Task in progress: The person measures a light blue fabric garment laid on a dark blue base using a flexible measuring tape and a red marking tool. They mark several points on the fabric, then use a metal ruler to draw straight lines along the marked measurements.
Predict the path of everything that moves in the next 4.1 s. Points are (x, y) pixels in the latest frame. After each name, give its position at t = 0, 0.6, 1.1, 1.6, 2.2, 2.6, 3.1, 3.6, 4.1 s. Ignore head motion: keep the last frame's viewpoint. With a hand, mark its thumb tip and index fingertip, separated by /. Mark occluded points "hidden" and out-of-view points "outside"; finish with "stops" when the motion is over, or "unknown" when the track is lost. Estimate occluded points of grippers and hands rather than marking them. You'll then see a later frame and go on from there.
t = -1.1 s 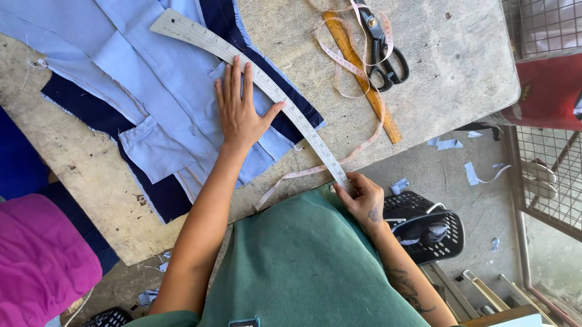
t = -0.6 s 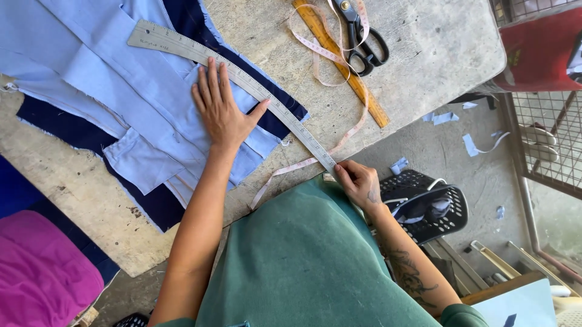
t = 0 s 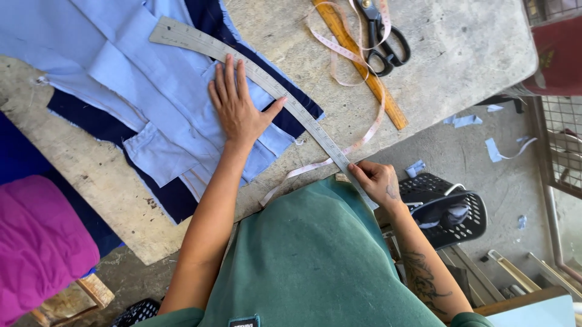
red marking chalk: hidden hidden hidden hidden hidden (351, 94) (229, 37) (234, 45) (314, 115)
right hand: (351, 166)/(355, 179) (351, 167)/(368, 184) (350, 165)/(370, 182) (351, 165)/(369, 181) (348, 165)/(367, 181) (354, 102)/(340, 90) (227, 35)/(241, 46) (231, 44)/(246, 53) (314, 117)/(334, 129)

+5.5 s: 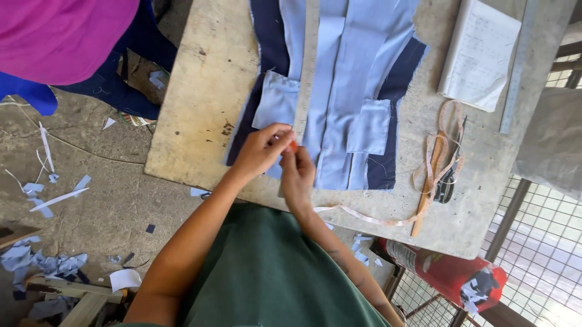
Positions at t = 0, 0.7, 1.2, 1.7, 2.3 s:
curved metal ruler: (306, 77) (287, 70) (289, 61) (307, 59) (300, 52)
left hand: (291, 134)/(290, 128) (253, 132)/(261, 146) (262, 167)/(258, 150) (257, 97)/(254, 95) (267, 96)/(267, 88)
right hand: (290, 146)/(284, 156) (244, 161)/(251, 137) (274, 133)/(283, 121) (292, 93)/(291, 90) (287, 94)/(284, 89)

